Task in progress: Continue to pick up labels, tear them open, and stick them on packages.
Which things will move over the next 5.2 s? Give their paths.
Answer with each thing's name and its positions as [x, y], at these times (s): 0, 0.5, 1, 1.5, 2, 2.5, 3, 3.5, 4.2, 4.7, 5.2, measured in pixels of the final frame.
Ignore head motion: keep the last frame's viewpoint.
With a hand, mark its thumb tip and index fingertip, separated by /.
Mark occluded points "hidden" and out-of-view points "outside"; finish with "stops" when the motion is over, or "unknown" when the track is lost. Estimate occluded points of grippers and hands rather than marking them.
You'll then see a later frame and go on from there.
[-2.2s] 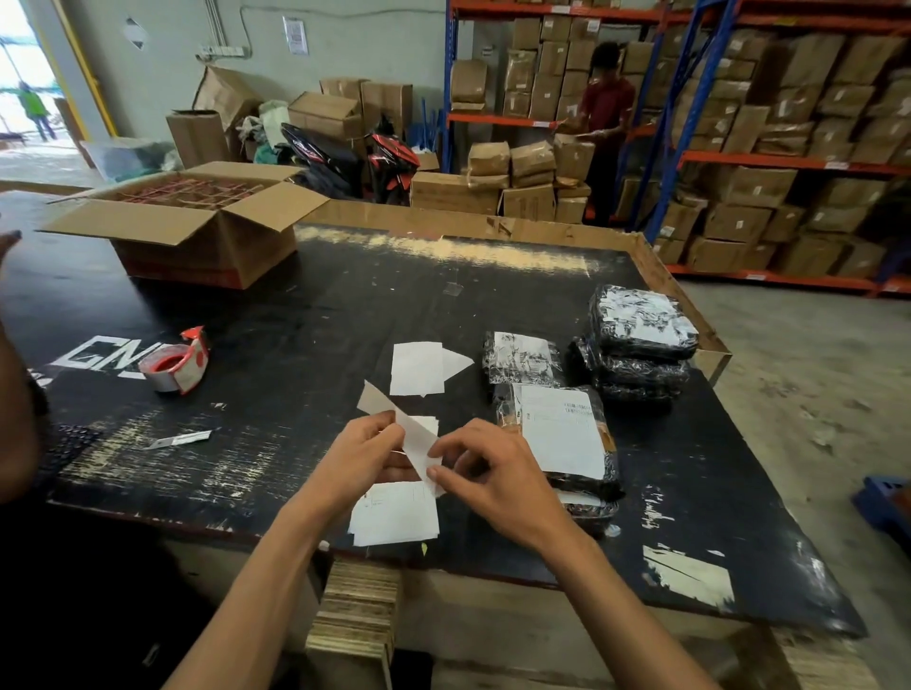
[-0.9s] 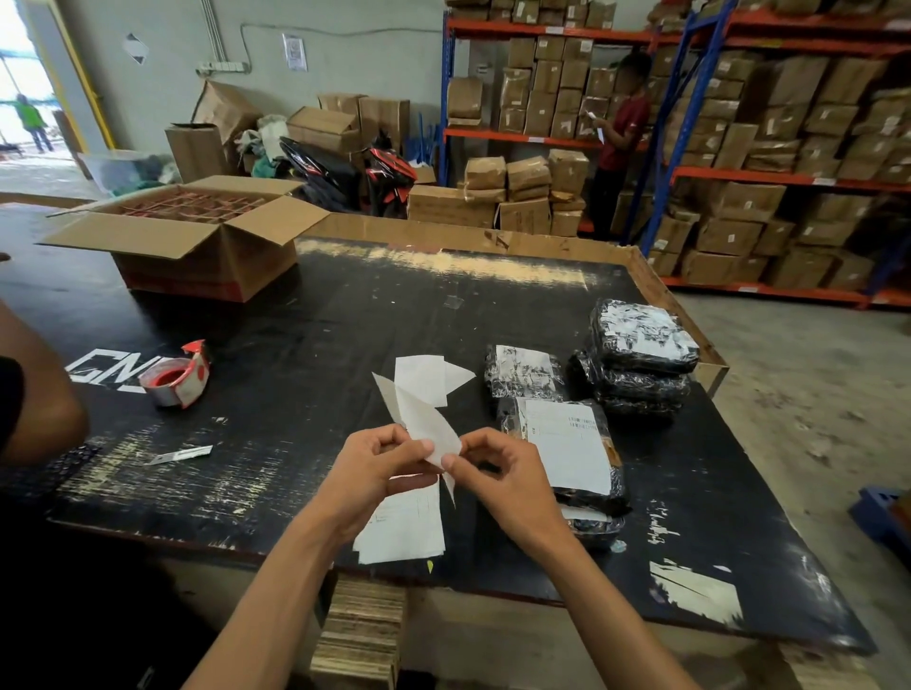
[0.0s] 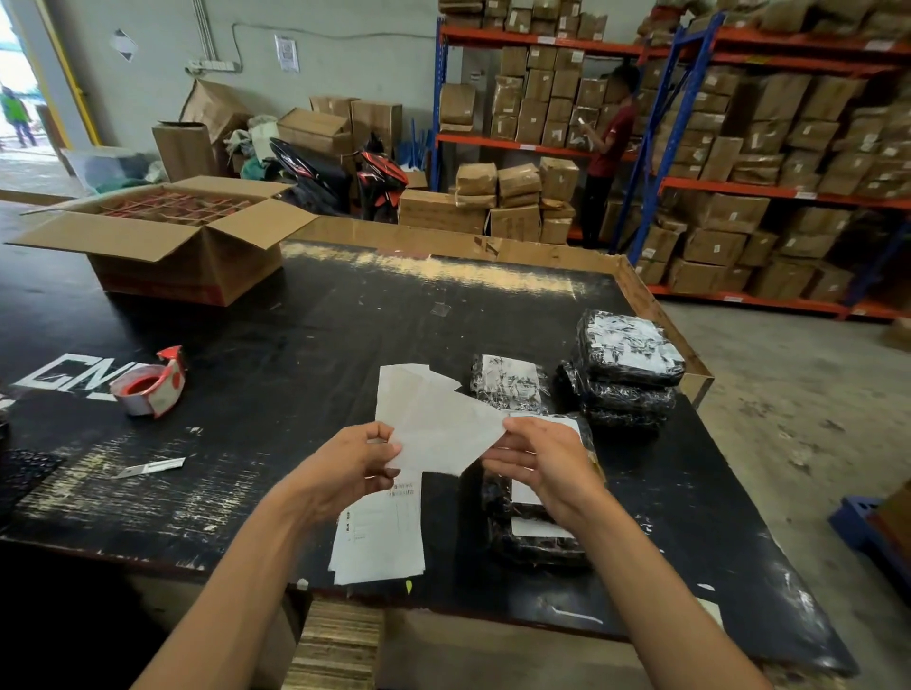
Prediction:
white shipping label: [455, 428] [527, 383] [559, 347] [540, 341] [546, 336] [556, 308] [517, 357] [513, 365] [512, 385] stops
white label backing sheet: [403, 420] [449, 394] [422, 365] [406, 390] stops
left hand: [400, 447]/[405, 451] [411, 399]/[424, 402] [391, 379]/[394, 381] [394, 397]/[389, 401] [478, 371]/[470, 368] [488, 377]/[477, 367] [478, 383]/[478, 369] [468, 383]/[481, 369] [503, 409]/[494, 352] [498, 399]/[495, 350] [499, 399]/[496, 352]
right hand: [503, 424]/[492, 430] [569, 377]/[558, 385] [594, 335]/[592, 337] [573, 338]/[583, 340] [572, 340]/[578, 338] [566, 309]/[567, 314] [504, 380]/[499, 376] [497, 410]/[495, 407] [524, 369]/[515, 361] [524, 404]/[531, 367] [525, 380]/[524, 359]

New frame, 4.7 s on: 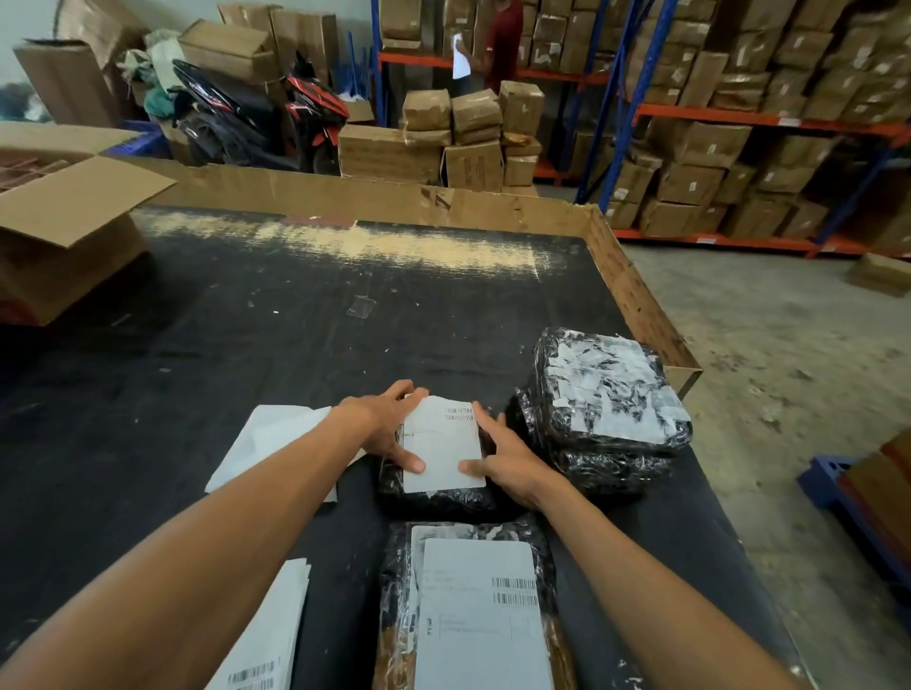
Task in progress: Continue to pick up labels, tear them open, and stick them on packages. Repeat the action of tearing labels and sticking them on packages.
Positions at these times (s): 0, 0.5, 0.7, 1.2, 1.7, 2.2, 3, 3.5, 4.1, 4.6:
white shipping label: [441, 445] [441, 446] [440, 445] [443, 445] [440, 444] [433, 418] [473, 606] stops
black plastic-wrapped package: [443, 460] [442, 461] [440, 461] [443, 459] [438, 457] [430, 438] [470, 633] [470, 668] stops
white shipping label: [270, 633] [270, 633] [270, 633] [270, 633] [270, 633] [270, 633] [270, 633] [270, 633] outside outside
left hand: [422, 472]/[423, 385] [425, 470]/[423, 391] [424, 474]/[419, 391] [416, 432]/[413, 394] [416, 436]/[375, 402] [381, 398]/[349, 357] [412, 582]/[380, 517] outside outside outside
right hand: [461, 473]/[473, 407] [463, 434]/[463, 396] [464, 426]/[460, 398] [454, 456]/[480, 406] [469, 461]/[470, 400] [478, 411]/[493, 349] [524, 586]/[535, 508] outside outside outside

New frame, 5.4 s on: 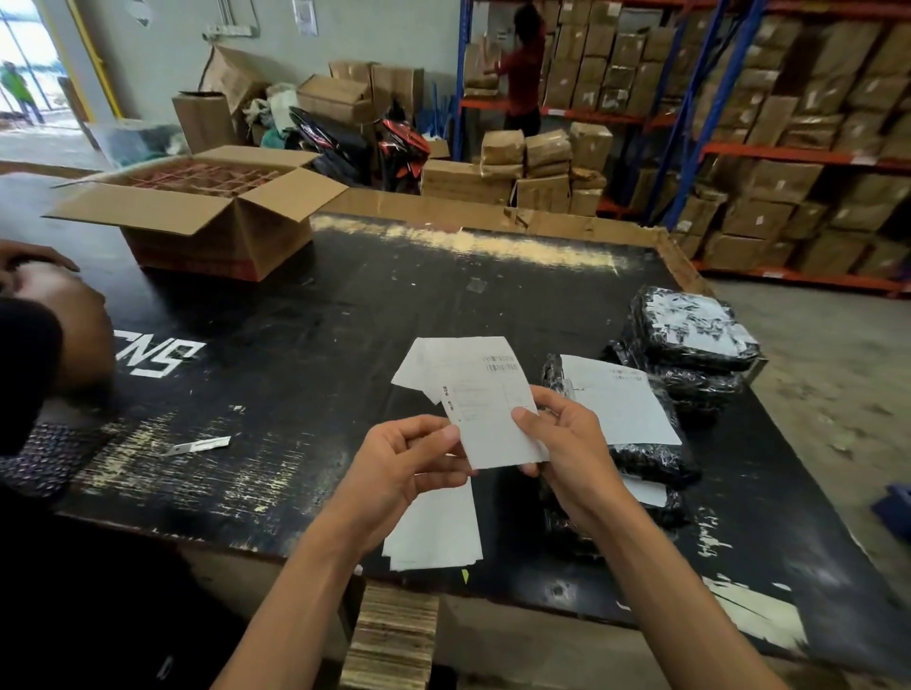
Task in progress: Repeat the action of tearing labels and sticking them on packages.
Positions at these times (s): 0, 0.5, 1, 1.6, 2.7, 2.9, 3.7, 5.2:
white shipping label: [484, 401] [494, 389] [423, 395] [456, 388] [554, 396] [594, 398] [702, 353] [697, 308]
white label backing sheet: hidden hidden hidden hidden hidden [599, 375] [675, 315] [469, 346]
left hand: [456, 430]/[472, 423] [480, 435]/[494, 436] [485, 414]/[497, 430] [496, 429]/[508, 442] [517, 379]/[534, 400] [547, 385]/[558, 403] [623, 300]/[618, 320] [453, 366]/[427, 357]
right hand: [514, 411]/[505, 392] [527, 407]/[519, 387] [508, 439]/[500, 423] [501, 439]/[502, 445] [646, 369]/[590, 383] [611, 397]/[602, 380] [751, 347]/[741, 344] [745, 307]/[728, 299]

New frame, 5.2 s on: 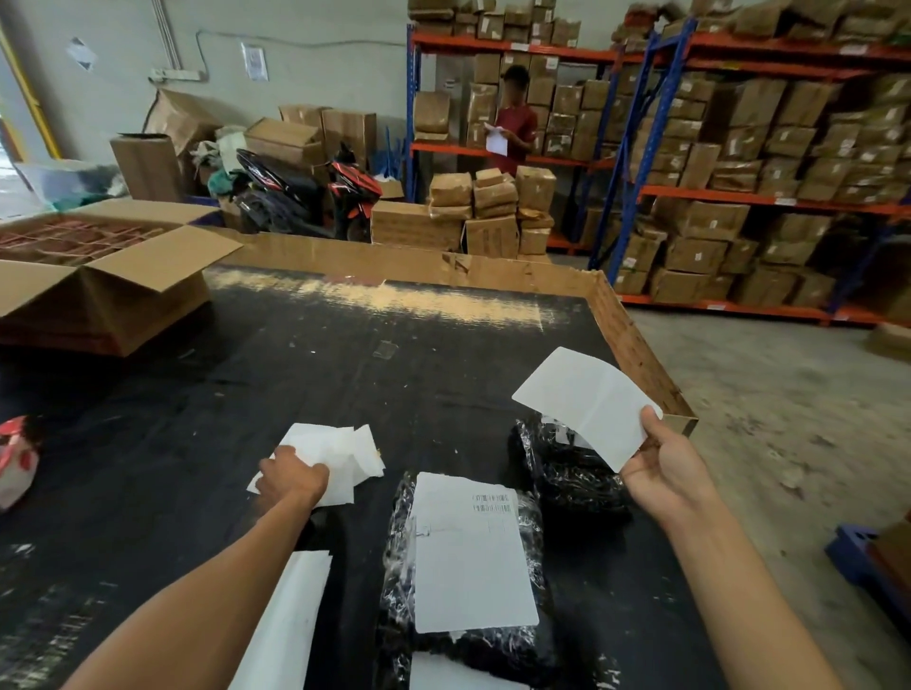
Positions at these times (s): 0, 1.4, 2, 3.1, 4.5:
white shipping label: [587, 403] [624, 346] [610, 397] [596, 402] [606, 415]
black plastic-wrapped package: [558, 431] [601, 412] [608, 412] [607, 414] [614, 427]
left hand: [322, 468]/[294, 456] [549, 404]/[551, 388] [552, 406]/[549, 391] [575, 412]/[567, 377] [574, 446]/[577, 365]
right hand: [634, 405]/[615, 395] [622, 365]/[609, 356] [586, 429]/[581, 430] [617, 394]/[599, 373] [634, 456]/[611, 378]

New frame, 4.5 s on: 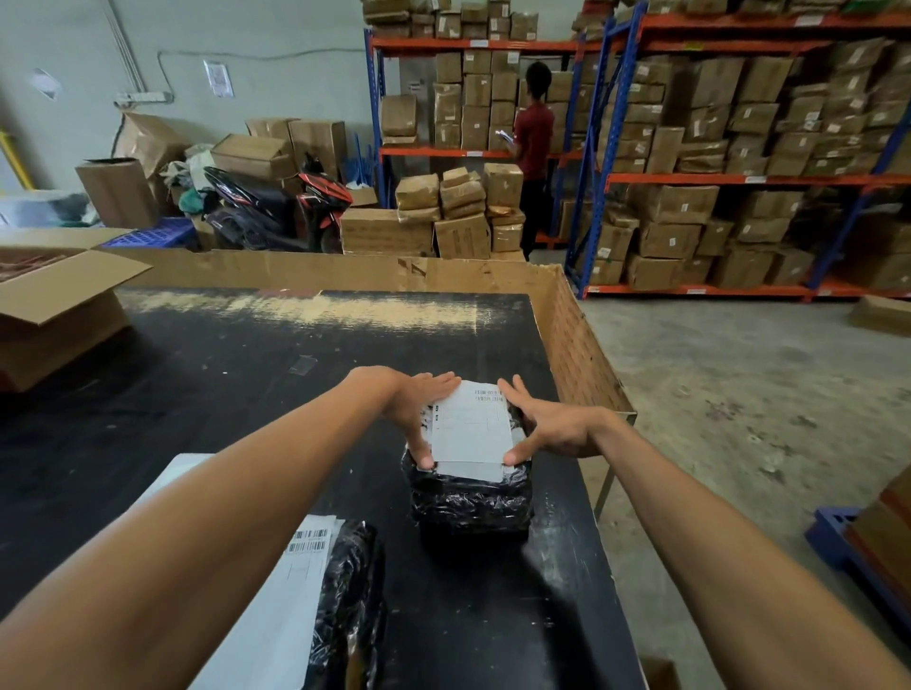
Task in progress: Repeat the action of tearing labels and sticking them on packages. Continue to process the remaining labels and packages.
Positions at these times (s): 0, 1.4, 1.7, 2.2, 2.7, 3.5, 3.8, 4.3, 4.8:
white shipping label: [470, 427] [462, 427] [466, 427] [480, 395] [538, 566] outside outside stops
black plastic-wrapped package: [470, 441] [465, 440] [468, 438] [480, 405] [538, 579] outside outside stops
white shipping label: [95, 663] [95, 663] [95, 663] [95, 663] [95, 663] [95, 663] [95, 663] [95, 663] [127, 689]
left hand: [432, 464]/[456, 372] [459, 459]/[444, 389] [452, 458]/[433, 397] [453, 439]/[430, 369] [500, 665]/[498, 544] outside outside outside outside
right hand: [503, 469]/[499, 383] [482, 459]/[479, 396] [497, 437]/[485, 401] [524, 403]/[547, 372] [584, 600]/[606, 543] outside outside outside outside

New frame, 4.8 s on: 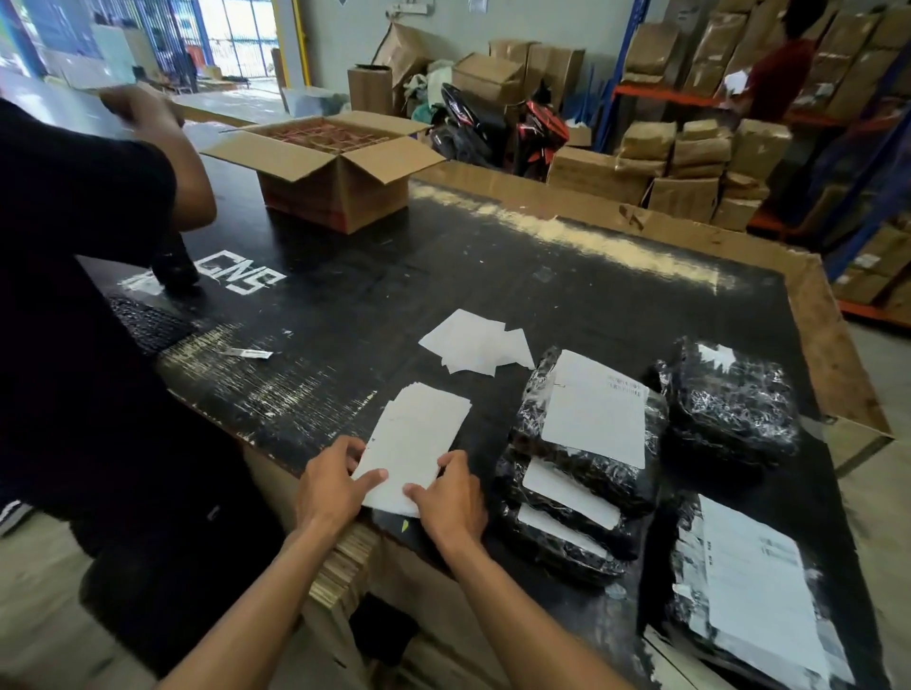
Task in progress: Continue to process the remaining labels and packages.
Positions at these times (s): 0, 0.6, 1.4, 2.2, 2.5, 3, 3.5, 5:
white shipping label: [413, 445] [412, 441] [427, 436] [425, 434] [423, 420] [417, 407] [419, 409] [428, 407]
left hand: [387, 467]/[366, 452] [383, 462]/[364, 444] [362, 439]/[356, 439] [378, 415]/[383, 419] [371, 425]/[378, 412] [353, 419]/[390, 411] [361, 424]/[389, 420] [359, 436]/[382, 435]
right hand: [409, 481]/[439, 464] [424, 469]/[423, 478] [455, 466]/[448, 493] [449, 447]/[434, 459] [445, 434]/[431, 437] [442, 436]/[432, 444] [449, 437]/[437, 442] [419, 433]/[436, 414]

